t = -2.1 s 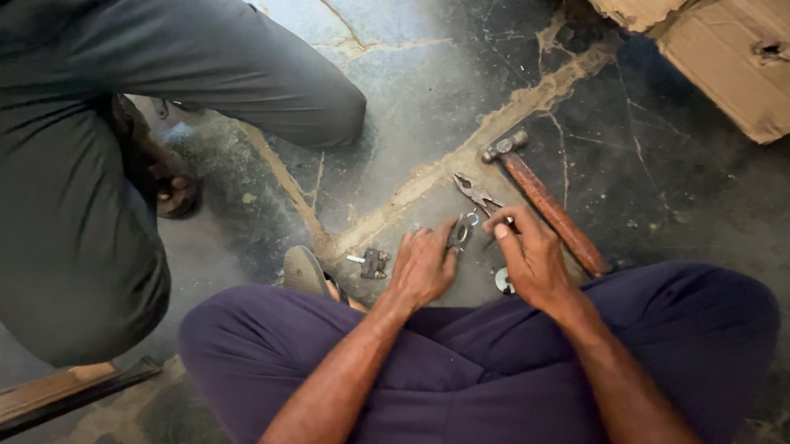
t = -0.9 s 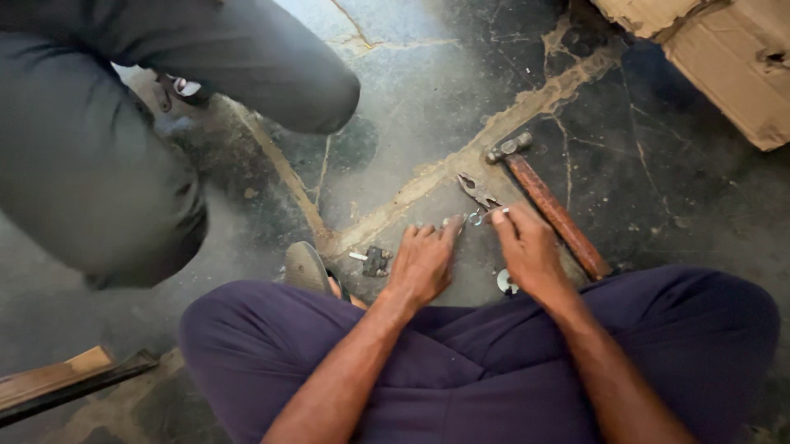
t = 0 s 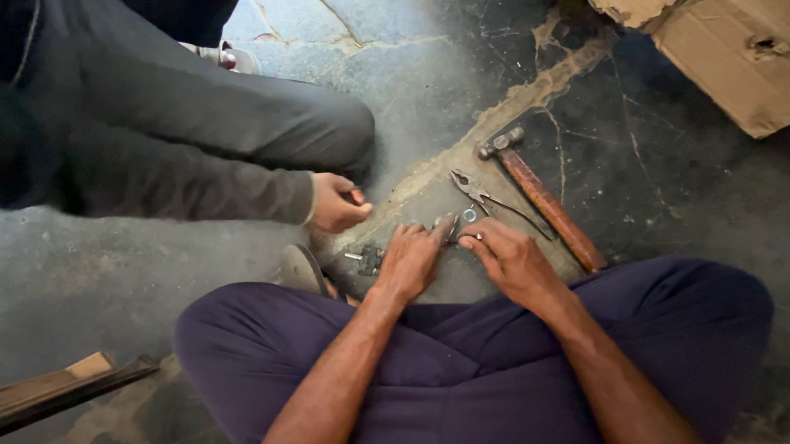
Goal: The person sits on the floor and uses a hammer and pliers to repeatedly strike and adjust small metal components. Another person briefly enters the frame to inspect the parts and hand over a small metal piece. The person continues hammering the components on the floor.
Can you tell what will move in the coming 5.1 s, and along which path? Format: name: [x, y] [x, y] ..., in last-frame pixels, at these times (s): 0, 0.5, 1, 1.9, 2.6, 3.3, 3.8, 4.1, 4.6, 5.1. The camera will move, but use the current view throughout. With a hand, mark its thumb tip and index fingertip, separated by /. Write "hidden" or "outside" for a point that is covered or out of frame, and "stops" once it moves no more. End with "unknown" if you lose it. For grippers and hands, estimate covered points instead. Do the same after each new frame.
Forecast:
wooden-handled ball-peen hammer: [538, 197] [538, 197] [538, 197] [538, 197] [526, 184] [573, 178] [507, 264] [599, 297] [574, 285] [501, 290]
left hand: [429, 267]/[447, 214] [435, 255]/[449, 216] [437, 252]/[449, 218] [454, 246]/[455, 215] [449, 241]/[455, 233] [457, 242]/[460, 232] [452, 246]/[458, 237] [456, 246]/[462, 235] stops
right hand: [466, 243]/[466, 235] [460, 239]/[462, 233] [466, 234]/[469, 227] [455, 236]/[456, 228] [499, 191]/[523, 159] [563, 157]/[561, 156] [508, 298]/[518, 239] [565, 296]/[617, 239] [548, 315]/[591, 249] [504, 319]/[510, 265]

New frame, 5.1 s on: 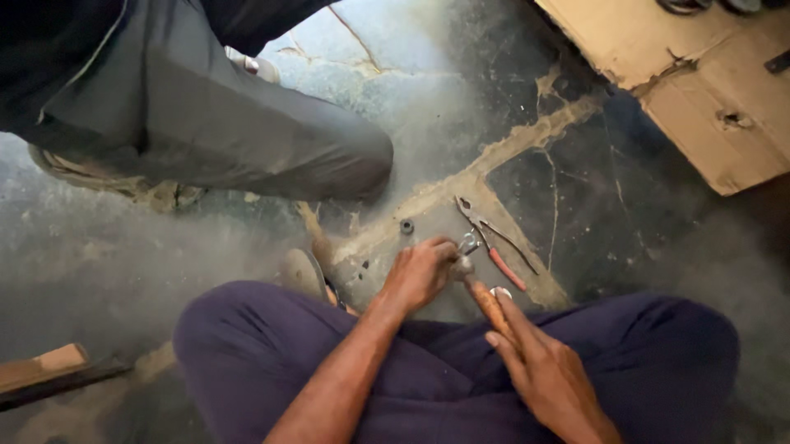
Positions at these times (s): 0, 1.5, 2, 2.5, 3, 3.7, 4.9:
wooden-handled ball-peen hammer: [494, 312] [528, 302] [502, 301] [499, 298] [553, 304] [534, 302] [521, 307]
left hand: [454, 268]/[456, 256] [455, 262]/[452, 252] [449, 264]/[450, 254] [451, 265]/[450, 255] [452, 260]/[441, 254] [451, 262]/[444, 252] [439, 268]/[442, 253]
right hand: [495, 340]/[504, 289] [523, 328]/[540, 280] [498, 327]/[516, 272] [493, 324]/[514, 271] [536, 328]/[573, 270] [521, 327]/[552, 271] [509, 333]/[534, 276]

